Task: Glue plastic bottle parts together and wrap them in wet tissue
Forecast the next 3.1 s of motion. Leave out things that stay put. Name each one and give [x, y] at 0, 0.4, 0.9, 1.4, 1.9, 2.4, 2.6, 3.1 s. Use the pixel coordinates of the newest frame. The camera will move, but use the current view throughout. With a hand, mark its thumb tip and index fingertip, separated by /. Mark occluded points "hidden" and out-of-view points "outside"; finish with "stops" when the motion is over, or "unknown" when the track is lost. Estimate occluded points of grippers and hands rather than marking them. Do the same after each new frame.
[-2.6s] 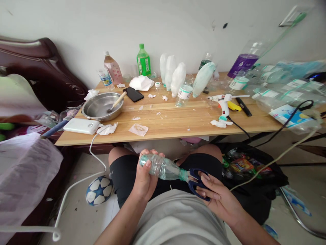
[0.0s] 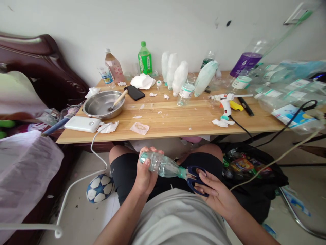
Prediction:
clear crumpled plastic bottle: [162, 165] [162, 165] [150, 157] [129, 137] [139, 133] [144, 135] [153, 143] [159, 149]
blue-handled scissors: [194, 178] [192, 178] [189, 171] [203, 117] [191, 118] [186, 111] stops
left hand: [149, 160]/[148, 152] [147, 158]/[147, 150] [133, 150]/[136, 146] [110, 132]/[113, 129] [121, 130]/[124, 125] [125, 132]/[130, 128] [134, 136]/[137, 132] [146, 144]/[144, 138]
right hand: [200, 175]/[200, 175] [200, 176]/[200, 177] [202, 171]/[207, 174] [209, 112]/[212, 111] [196, 122]/[197, 114] [185, 135]/[181, 122] [174, 144]/[168, 132] [182, 146]/[173, 143]

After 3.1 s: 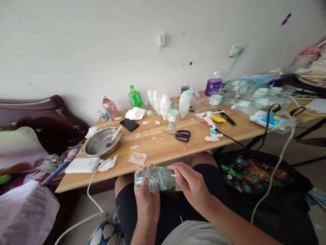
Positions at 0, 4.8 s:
clear crumpled plastic bottle: [157, 179] [140, 136]
left hand: [144, 177]/[143, 170] [135, 144]/[132, 141]
right hand: [177, 173]/[168, 171] [170, 128]/[163, 127]

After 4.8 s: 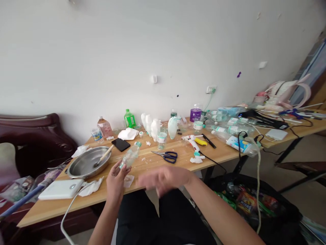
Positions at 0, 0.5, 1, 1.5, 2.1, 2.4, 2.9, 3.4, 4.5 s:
clear crumpled plastic bottle: [129, 157] [126, 152] [127, 152] [130, 155] [140, 162] [139, 164] [139, 163] [134, 158] [134, 159]
left hand: [124, 165]/[121, 162] [121, 162]/[117, 157] [121, 163]/[119, 158] [123, 165]/[120, 158] [130, 170]/[128, 160] [135, 172]/[132, 160] [129, 168]/[130, 159] [125, 166]/[126, 161] [126, 166]/[125, 161]
right hand: [155, 149]/[150, 148] [152, 167]/[143, 162] [144, 166]/[138, 161] [152, 168]/[143, 164] [147, 157]/[147, 153] [147, 159]/[146, 158] [148, 162]/[146, 158] [156, 172]/[151, 163] [163, 208]/[142, 193]

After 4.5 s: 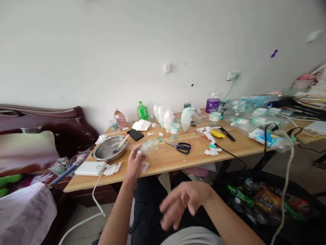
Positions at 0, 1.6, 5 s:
cut bottle top with green-white label: [175, 130] [174, 131] [227, 128]
right hand: [179, 189]/[158, 175] [175, 129]/[178, 127] [167, 133]/[179, 123]

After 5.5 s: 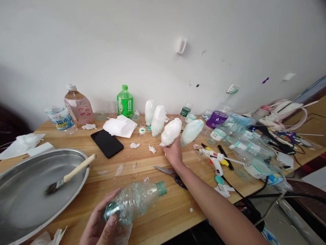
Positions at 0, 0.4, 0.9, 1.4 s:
white tissue-wrapped bottle: [170, 131] [172, 130] [177, 131] [172, 131]

